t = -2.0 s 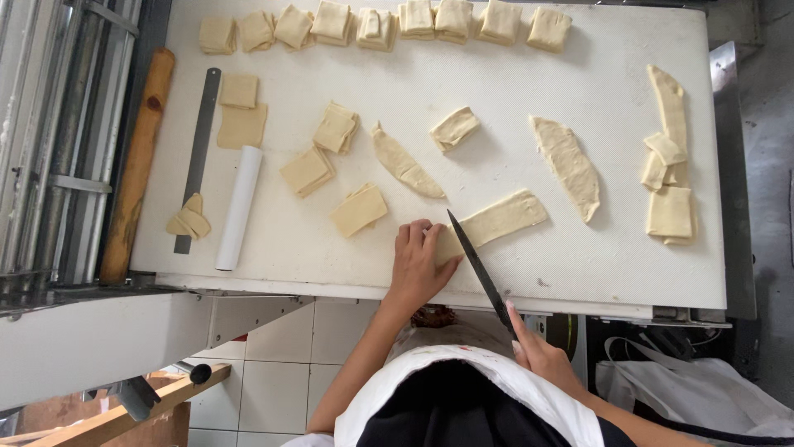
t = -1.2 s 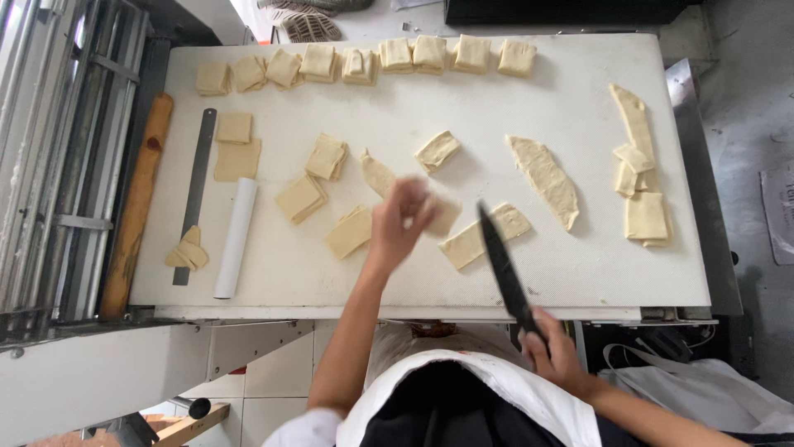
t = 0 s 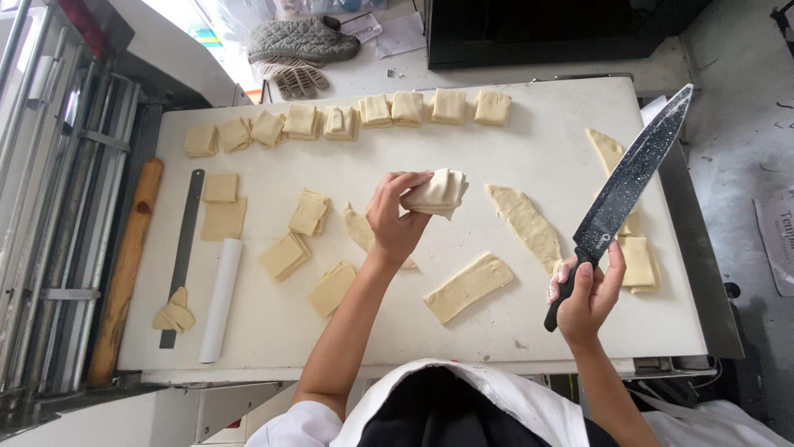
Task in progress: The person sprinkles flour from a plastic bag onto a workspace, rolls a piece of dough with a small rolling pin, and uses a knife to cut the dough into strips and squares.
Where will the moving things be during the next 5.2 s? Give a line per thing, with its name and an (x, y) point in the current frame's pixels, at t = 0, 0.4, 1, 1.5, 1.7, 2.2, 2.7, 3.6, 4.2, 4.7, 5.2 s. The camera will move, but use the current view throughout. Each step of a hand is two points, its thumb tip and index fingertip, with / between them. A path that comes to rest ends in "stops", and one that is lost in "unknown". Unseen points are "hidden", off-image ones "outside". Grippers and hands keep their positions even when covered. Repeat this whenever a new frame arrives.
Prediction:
black kitchen knife: (614, 209) (616, 207) (677, 223) (685, 230) (570, 245) (482, 299) (475, 286) (513, 271) (505, 257) (614, 215) (637, 217)
stack of dough squares: (435, 192) (433, 182) (525, 110) (544, 111) stops
rectangular dough piece: (469, 287) (469, 287) (469, 287) (469, 287) (483, 272) (487, 277) (495, 263) (493, 261) (498, 262) (479, 274) (450, 204)
small rectangular dough scrap: hidden hidden hidden hidden hidden hidden hidden hidden (512, 237) (512, 237) (497, 250)
left hand: (438, 194)/(421, 175) (437, 185)/(418, 167) (526, 109)/(512, 111) (502, 200)/(479, 186) (469, 287)/(446, 253) (468, 305)/(452, 275) (463, 306)/(448, 284) (493, 269)/(492, 243) (500, 285)/(492, 246) (479, 274)/(473, 250) (496, 258)/(488, 233)
right hand: (586, 265)/(607, 238) (588, 260)/(609, 234) (637, 257)/(667, 240) (643, 264)/(673, 250) (564, 273)/(574, 246) (507, 354)/(499, 308) (493, 329)/(492, 290) (520, 315)/(531, 272) (512, 292)/(519, 249) (600, 252)/(623, 220) (629, 253)/(648, 219)

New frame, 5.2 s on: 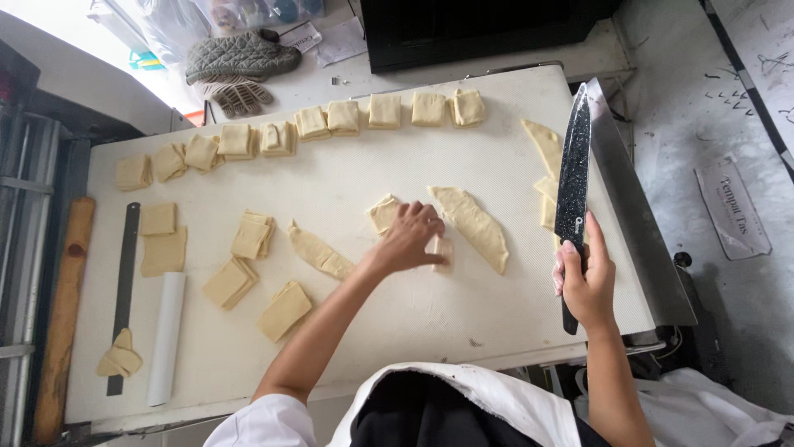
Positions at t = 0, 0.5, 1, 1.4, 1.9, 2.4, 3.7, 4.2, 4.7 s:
black kitchen knife: (572, 209) (552, 210) (508, 231) (474, 248) (415, 308) (409, 295) (473, 246) (510, 221) (591, 224)
wide dough offcut: (473, 225) (473, 225) (473, 254) (420, 297) (434, 292) stops
small rectangular dough scrap: (442, 253) (432, 227) (432, 227) (432, 227) (432, 227) (432, 227) (432, 227) (432, 227) (442, 228)
pointed dough end piece: hidden hidden hidden hidden hidden (387, 328) (343, 286) (396, 249) (396, 235)
left hand: (446, 259)/(436, 234) (449, 201)/(440, 174) (452, 245)/(451, 233) (395, 344)/(368, 311) (412, 333)/(391, 299) (400, 323)/(389, 306) (349, 275)/(346, 264) (400, 237)/(392, 216) (450, 228)/(432, 208)
right hand: (566, 247)/(582, 210) (540, 245)/(551, 226) (490, 264)/(505, 257) (474, 279)/(483, 272) (440, 360)/(433, 315) (428, 338)/(429, 297) (475, 290)/(486, 248) (505, 267)/(523, 226) (571, 267)/(604, 232)

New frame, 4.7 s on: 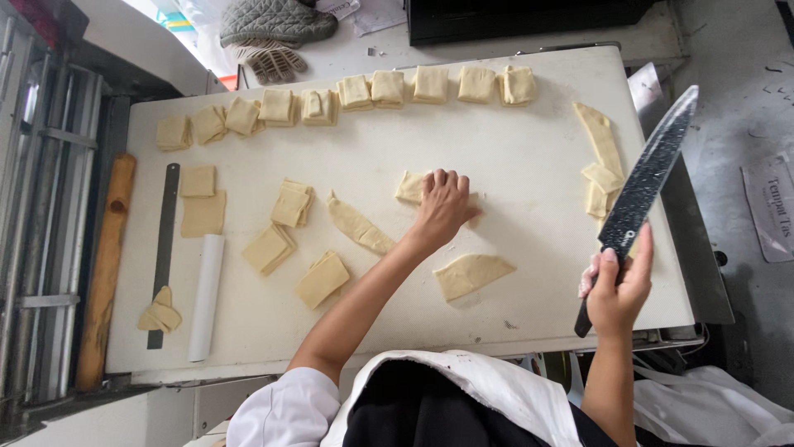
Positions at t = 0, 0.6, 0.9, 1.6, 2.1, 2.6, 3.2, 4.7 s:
black kitchen knife: (630, 211) (698, 229) (654, 232) (485, 292) (492, 288) (562, 231) (606, 210) (504, 281)
wide dough offcut: (471, 274) (471, 274) (482, 269) (474, 271) (487, 260) (487, 260) (487, 260) (471, 248)
small rectangular dough scrap: (473, 209) (574, 181) (583, 179) stops
pointed dough end piece: (433, 210) (434, 192) (434, 192) (434, 192) (434, 192) (434, 192) hidden hidden
cut dough square: hidden hidden hidden hidden (444, 289) (413, 181) (427, 188) (423, 181)
left hand: (479, 211)/(462, 189) (577, 175)/(554, 144) (477, 270)/(461, 238) (468, 288)/(452, 258) (459, 282)/(444, 258) (421, 183)/(407, 165) (434, 191)/(436, 162) (479, 267)/(464, 237)
right hand: (606, 253)/(644, 219) (658, 267)/(710, 243) (623, 267)/(663, 240) (515, 354)/(501, 304) (508, 328)/(508, 285) (560, 277)/(579, 233) (593, 260)/(620, 219) (532, 330)/(516, 284)

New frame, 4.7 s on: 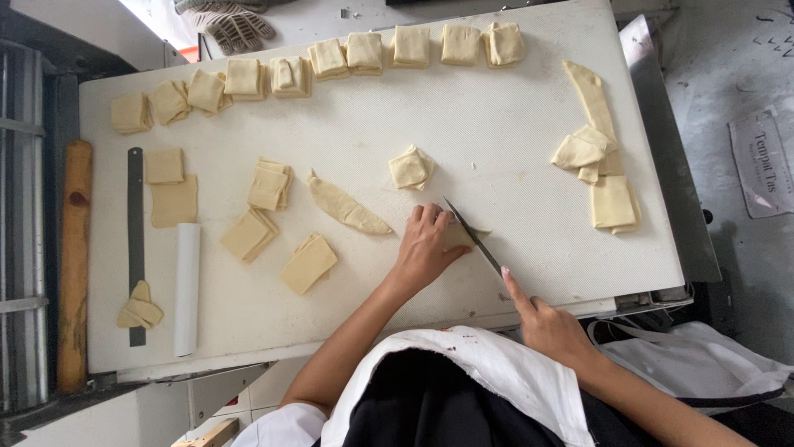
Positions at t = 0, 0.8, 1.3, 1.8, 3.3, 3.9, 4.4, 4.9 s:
black kitchen knife: (494, 263) (655, 167) (673, 172) (633, 162) (655, 173) (660, 181) (672, 198) (599, 212)
rectangular dough piece: (409, 169) (409, 169) (409, 169) (409, 169) (405, 198) (413, 182) (529, 43) (513, 50)
wide dough offcut: (459, 236) (427, 265) stops
left hand: (468, 251)/(451, 221) (513, 177)/(500, 164) (513, 170)/(504, 149) (379, 175)/(362, 161) (422, 216)/(401, 197) (424, 190)/(402, 166) (541, 41)/(526, 5) (469, 207)/(463, 181)
right hand: (523, 312)/(506, 266) (621, 218)/(644, 178) (635, 220)/(665, 186) (608, 209)/(623, 175) (628, 212)/(646, 181) (630, 217)/(646, 189) (642, 228)/(661, 204) (588, 218)/(601, 186)

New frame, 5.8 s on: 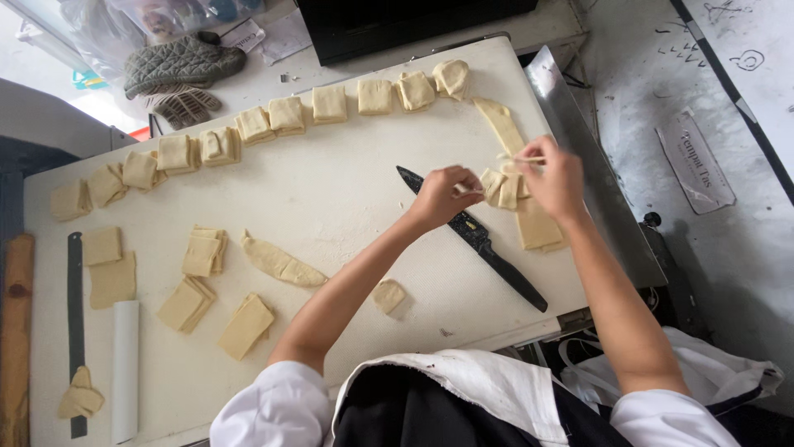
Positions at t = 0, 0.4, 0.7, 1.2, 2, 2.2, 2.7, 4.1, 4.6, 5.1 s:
narrow tapered dough strip: (282, 264) (282, 264) (282, 264) (282, 264) (282, 264) (282, 264) (282, 264) (282, 264) (335, 253) (376, 235)
tiny triangular dough scrap: (468, 190) (486, 195) (461, 183) (442, 195) (323, 333) (281, 361) (86, 440) hidden hidden hidden
bunch of dough scraps: (501, 186) (511, 197) (510, 196) (501, 196) (438, 278) (438, 278) (438, 278) (438, 278) (438, 278) (443, 252)
left hand: (479, 198)/(476, 189) (487, 209)/(485, 184) (475, 189)/(463, 180) (457, 192)/(443, 200) (309, 321)/(322, 329) (257, 356)/(266, 347) (79, 435)/(86, 440) (68, 420)/(48, 414) (315, 280)/(312, 240) (373, 258)/(358, 238)
right hand: (517, 162)/(526, 154) (511, 218)/(505, 186) (504, 218)/(510, 182) (493, 215)/(498, 189) (329, 322)/(329, 313) (290, 351)/(289, 344) (81, 403)/(78, 382) (254, 290)/(248, 262) (338, 263)/(341, 245) (457, 263)/(465, 236)

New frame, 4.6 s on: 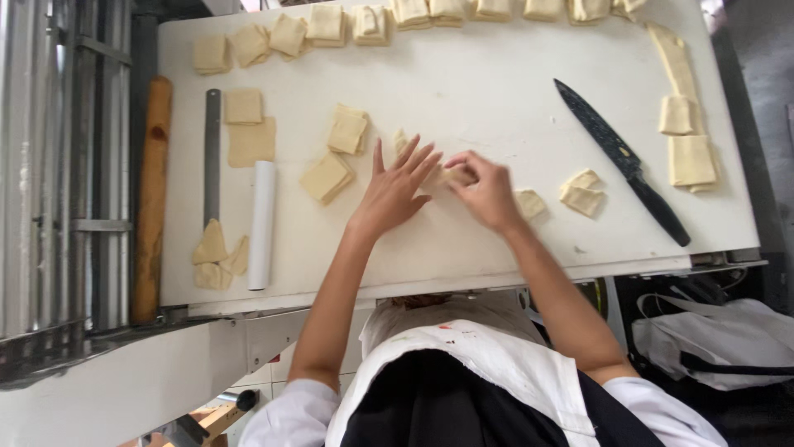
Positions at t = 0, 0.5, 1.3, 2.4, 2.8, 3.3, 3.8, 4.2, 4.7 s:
black kitchen knife: (623, 161) (623, 161) (623, 161) (623, 161) (623, 161) (623, 161) (623, 161) (623, 161) (605, 172)
wide dough offcut: (530, 202) (530, 202) (503, 195) (429, 181) (432, 179) (433, 180) (311, 221) (165, 221) (203, 222)
narrow tapered dough strip: (444, 175) (482, 165) (470, 176) stops
bunch of dough scraps: (582, 192) (570, 187) (576, 177) (489, 200) (650, 116) (663, 122) (657, 148) stops
left hand: (425, 198)/(437, 155) (480, 186)/(469, 164) (494, 193)/(496, 183) (426, 176)/(424, 174) (429, 164)/(431, 172) (444, 180)/(432, 168) (301, 203)/(308, 216) (144, 195)/(142, 208) (424, 212)/(405, 190)
right hand: (446, 186)/(451, 169) (561, 205)/(574, 179) (576, 191)/(573, 170) (477, 210)/(494, 190) (645, 119)/(658, 92) (647, 126)/(684, 94) (510, 168)/(515, 144) (548, 166)/(552, 146) (600, 197)/(629, 179)

